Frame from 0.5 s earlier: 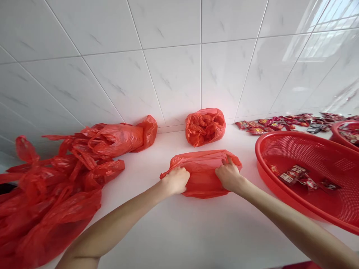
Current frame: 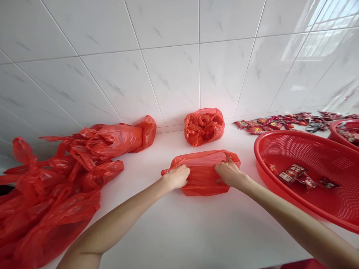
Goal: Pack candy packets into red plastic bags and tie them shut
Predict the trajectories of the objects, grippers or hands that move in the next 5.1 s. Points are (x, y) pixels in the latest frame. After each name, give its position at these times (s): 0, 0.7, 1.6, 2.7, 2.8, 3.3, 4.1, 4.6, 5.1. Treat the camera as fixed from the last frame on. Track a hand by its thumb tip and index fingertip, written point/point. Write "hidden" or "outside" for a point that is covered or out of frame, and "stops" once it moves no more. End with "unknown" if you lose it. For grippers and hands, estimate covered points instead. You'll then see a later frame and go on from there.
handful of candy packets: (298, 176) (298, 176) (289, 173) hidden hidden (280, 174) (275, 174) (270, 168) (278, 159)
left hand: (183, 179)/(183, 181) (185, 184)/(188, 182) (220, 224)/(220, 229) (228, 239)/(228, 239) (228, 239)/(228, 239) (229, 237)/(228, 238) stops
right hand: (219, 180)/(219, 176) (223, 186)/(220, 176) (282, 177)/(280, 159) unknown

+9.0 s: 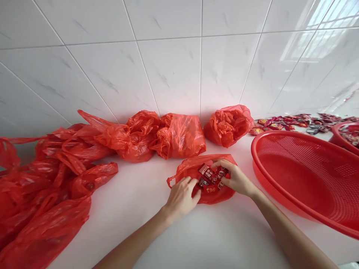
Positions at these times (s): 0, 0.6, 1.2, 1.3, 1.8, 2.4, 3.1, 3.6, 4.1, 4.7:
handful of candy packets: (212, 176) (208, 176) (204, 177) (204, 177) (207, 178) (208, 177) (208, 178) (208, 178) (202, 179) (205, 178)
left hand: (197, 188)/(198, 185) (208, 173)/(209, 170) (204, 176)/(203, 171) (203, 175)/(202, 169) (205, 178)/(207, 174) (207, 181)/(208, 173) (202, 172)/(197, 186) (203, 172)/(203, 181) (192, 175)/(195, 175) (191, 196)/(200, 165)
right hand: (224, 179)/(211, 169) (207, 179)/(207, 167) (210, 174)/(212, 176) (214, 171)/(215, 172) (218, 173)/(216, 171) (214, 173)/(215, 177) (213, 176)/(218, 180) (213, 174)/(218, 179) (210, 178)/(212, 180) (221, 173)/(213, 165)

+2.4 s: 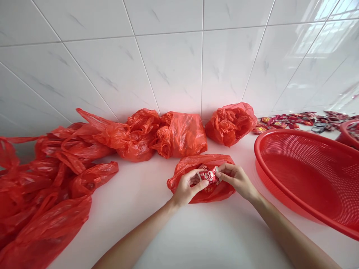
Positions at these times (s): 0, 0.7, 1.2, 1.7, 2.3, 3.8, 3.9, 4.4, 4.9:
red plastic bag: (203, 178) (203, 178) (203, 178) (203, 178) (204, 175) (206, 174) (208, 175) (209, 188) (209, 181)
left hand: (208, 181)/(209, 173) (203, 171)/(198, 186) (204, 171)/(204, 180) (193, 174)/(196, 174) (191, 196)/(201, 165) (155, 142)/(148, 132) (154, 141)/(142, 126) (174, 141)/(173, 133) (214, 146)/(214, 136)
right hand: (215, 173)/(216, 176) (214, 176)/(219, 180) (215, 174)/(219, 179) (211, 178)/(214, 180) (222, 173)/(215, 164) (265, 131)/(264, 134) (274, 122)/(272, 127) (242, 128)/(241, 134) (209, 149)/(210, 150)

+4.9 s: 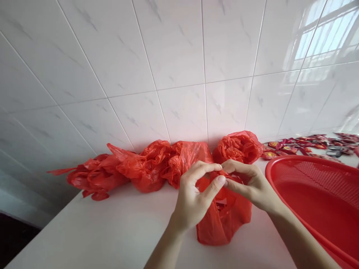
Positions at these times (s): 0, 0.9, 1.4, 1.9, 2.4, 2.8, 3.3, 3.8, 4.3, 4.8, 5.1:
red plastic bag: (223, 213) (225, 203) (226, 200) (222, 202) (221, 205) (215, 200) (215, 205) (216, 206) (217, 208) (219, 215) (218, 215)
left hand: (224, 178)/(224, 168) (223, 175)/(220, 172) (214, 167)/(212, 176) (213, 169)/(215, 175) (215, 169)/(220, 169) (189, 184)/(182, 151) (197, 189)/(192, 165) (202, 170)/(194, 165) (195, 175)/(213, 174) (208, 170)/(213, 166) (207, 164)/(201, 156)
right hand: (220, 181)/(222, 181) (221, 179)/(219, 184) (235, 169)/(241, 171) (231, 169)/(234, 171) (229, 169)/(230, 175) (235, 157)/(239, 165) (227, 169)/(227, 162) (235, 163)/(224, 169) (225, 166)/(234, 176) (219, 192)/(216, 183) (216, 184)/(223, 195)

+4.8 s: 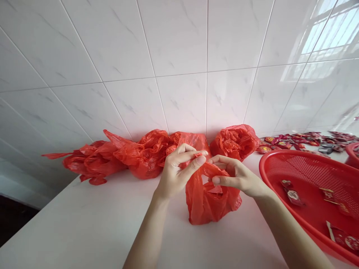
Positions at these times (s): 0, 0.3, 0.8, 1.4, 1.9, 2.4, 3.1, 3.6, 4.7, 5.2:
red plastic bag: (212, 197) (211, 198) (211, 199) (201, 196) (206, 189) (201, 180) (214, 198) (213, 208) hidden hidden
left hand: (204, 158)/(209, 155) (203, 154)/(198, 146) (217, 173)/(201, 185) (210, 156)/(205, 172) (194, 158)/(191, 155) (190, 158)/(187, 156) (220, 169)/(219, 166) (204, 158)/(202, 157) unknown
right hand: (213, 180)/(211, 172) (211, 173)/(216, 183) (210, 170)/(211, 170) (210, 168)/(213, 172) (220, 176)/(230, 187) (235, 187)/(250, 199) (223, 165)/(222, 167) (196, 200)/(194, 186) (217, 176)/(211, 166) (212, 213)/(204, 203)

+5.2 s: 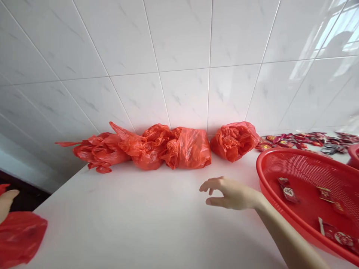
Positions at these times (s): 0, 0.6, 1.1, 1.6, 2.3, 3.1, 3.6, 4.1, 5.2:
red plastic bag: hidden hidden hidden (221, 142) (226, 154) (208, 181) (210, 177) (214, 185) (208, 188)
right hand: (206, 202)/(200, 193) (212, 218)/(205, 218) (217, 216)/(209, 215) (218, 197)/(210, 183) (227, 179)/(238, 158) (238, 171)/(233, 182) (226, 184)/(218, 174) (223, 183)/(222, 189) (232, 176)/(227, 178)

